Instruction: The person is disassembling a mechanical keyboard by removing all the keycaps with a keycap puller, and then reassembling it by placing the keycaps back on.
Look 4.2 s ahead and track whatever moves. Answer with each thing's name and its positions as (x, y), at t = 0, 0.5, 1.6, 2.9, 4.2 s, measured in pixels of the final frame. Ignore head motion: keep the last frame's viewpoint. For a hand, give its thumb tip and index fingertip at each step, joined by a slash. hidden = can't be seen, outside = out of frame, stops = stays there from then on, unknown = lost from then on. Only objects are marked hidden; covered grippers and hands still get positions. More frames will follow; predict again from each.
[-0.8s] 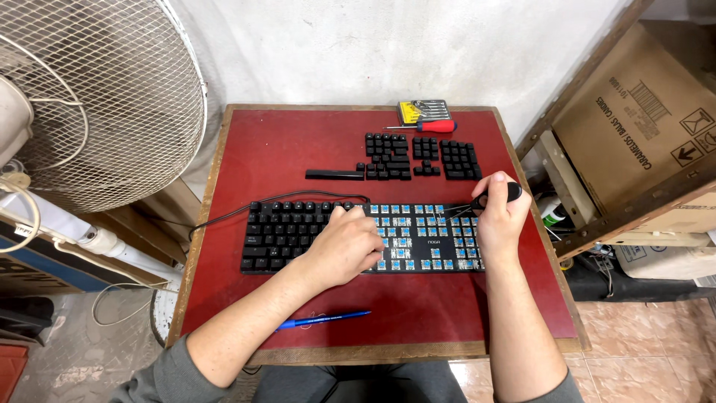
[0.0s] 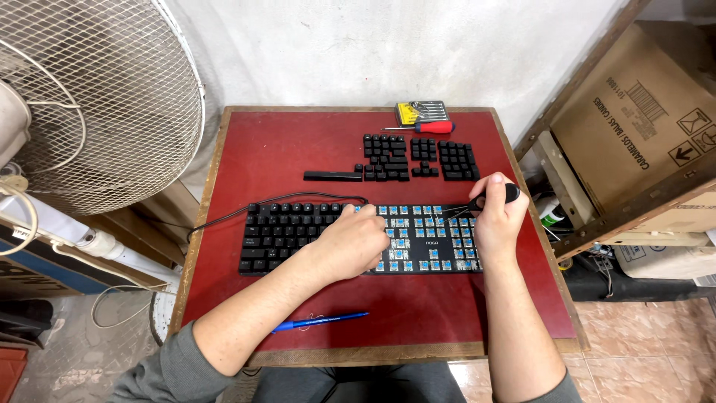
black wire keycap puller: (489, 199) (488, 200) (481, 203) (380, 224) (369, 213)
left hand: (377, 250)/(369, 251) (378, 256)/(371, 253) (359, 245)/(355, 246) (335, 266)/(333, 224) (316, 272)/(308, 197)
right hand: (497, 172)/(471, 196) (498, 171)/(471, 196) (488, 176)/(463, 202) (372, 207)/(377, 227) (349, 205)/(364, 222)

